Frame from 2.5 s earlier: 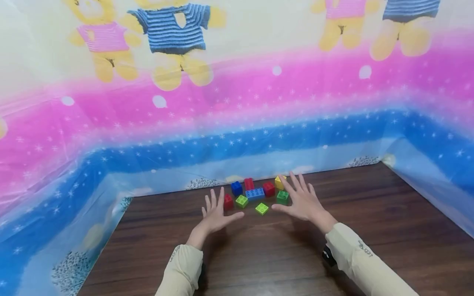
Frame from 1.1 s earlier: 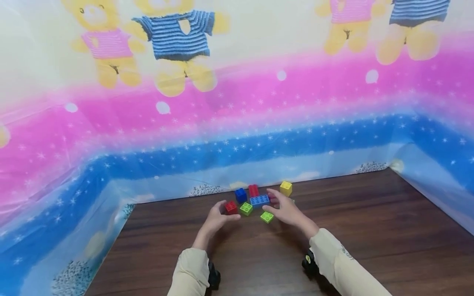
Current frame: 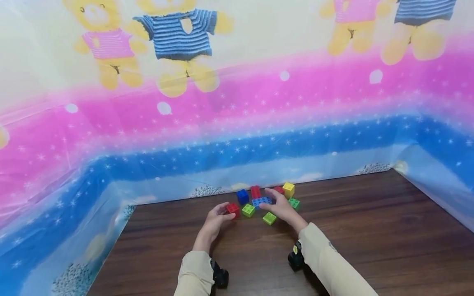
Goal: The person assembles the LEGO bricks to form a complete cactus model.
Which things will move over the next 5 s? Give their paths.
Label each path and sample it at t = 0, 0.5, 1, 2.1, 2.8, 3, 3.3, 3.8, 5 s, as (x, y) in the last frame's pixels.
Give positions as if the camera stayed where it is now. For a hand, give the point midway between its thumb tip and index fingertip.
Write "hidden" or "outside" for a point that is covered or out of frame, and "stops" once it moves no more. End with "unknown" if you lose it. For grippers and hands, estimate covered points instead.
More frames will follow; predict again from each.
red square brick: (233, 210) (233, 209) (234, 210) (233, 212) (238, 219) (244, 221) (252, 224) (267, 227) (268, 230)
long light blue brick: (261, 201) (261, 202) (261, 203) (262, 200) (274, 191) (277, 191) (274, 198) (273, 207) (273, 218)
left hand: (228, 205) (232, 206) (232, 206) (230, 204) (235, 211) (240, 213) (249, 217) (265, 221) (265, 222)
right hand: (258, 194) (256, 196) (255, 200) (255, 196) (264, 187) (268, 188) (264, 193) (264, 202) (261, 213)

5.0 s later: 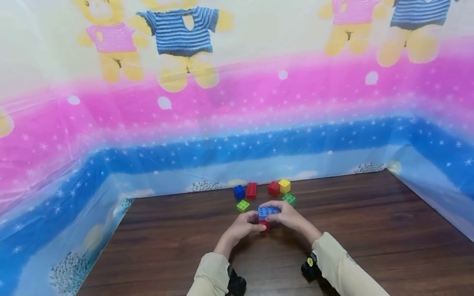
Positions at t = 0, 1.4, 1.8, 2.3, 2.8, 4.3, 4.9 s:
left hand: (261, 217) (261, 217) (261, 217) (261, 218) (261, 217) (253, 213) (239, 200)

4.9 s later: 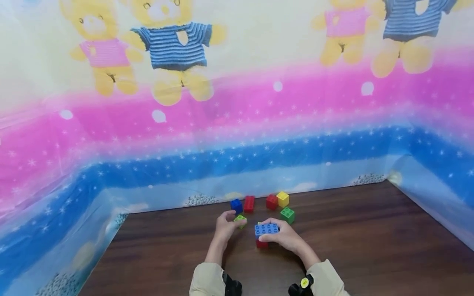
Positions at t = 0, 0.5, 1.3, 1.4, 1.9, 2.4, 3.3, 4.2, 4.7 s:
lime green square brick: (240, 220) (240, 220) (242, 219) (244, 218) (249, 215) (255, 218) (259, 221) stops
left hand: (236, 213) (239, 214) (240, 214) (241, 213) (245, 209) (251, 213) (256, 215) stops

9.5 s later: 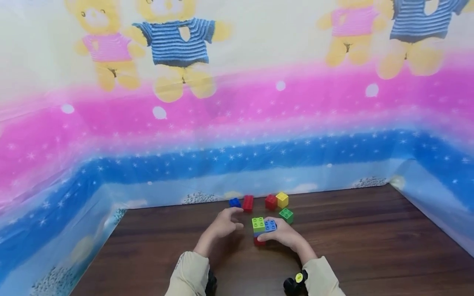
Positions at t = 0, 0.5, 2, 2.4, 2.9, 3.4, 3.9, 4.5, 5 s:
left hand: (240, 213) (247, 198) (249, 201) (248, 202) (248, 206) stops

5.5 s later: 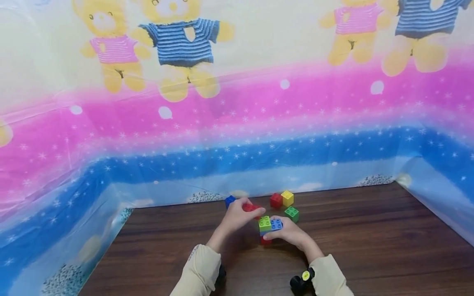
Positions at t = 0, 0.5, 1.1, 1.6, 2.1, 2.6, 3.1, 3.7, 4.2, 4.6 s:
long red brick: (253, 209) (255, 211) (255, 212) (255, 214) (258, 216) stops
left hand: (253, 207) (255, 209) (254, 210) (257, 212) (260, 213) stops

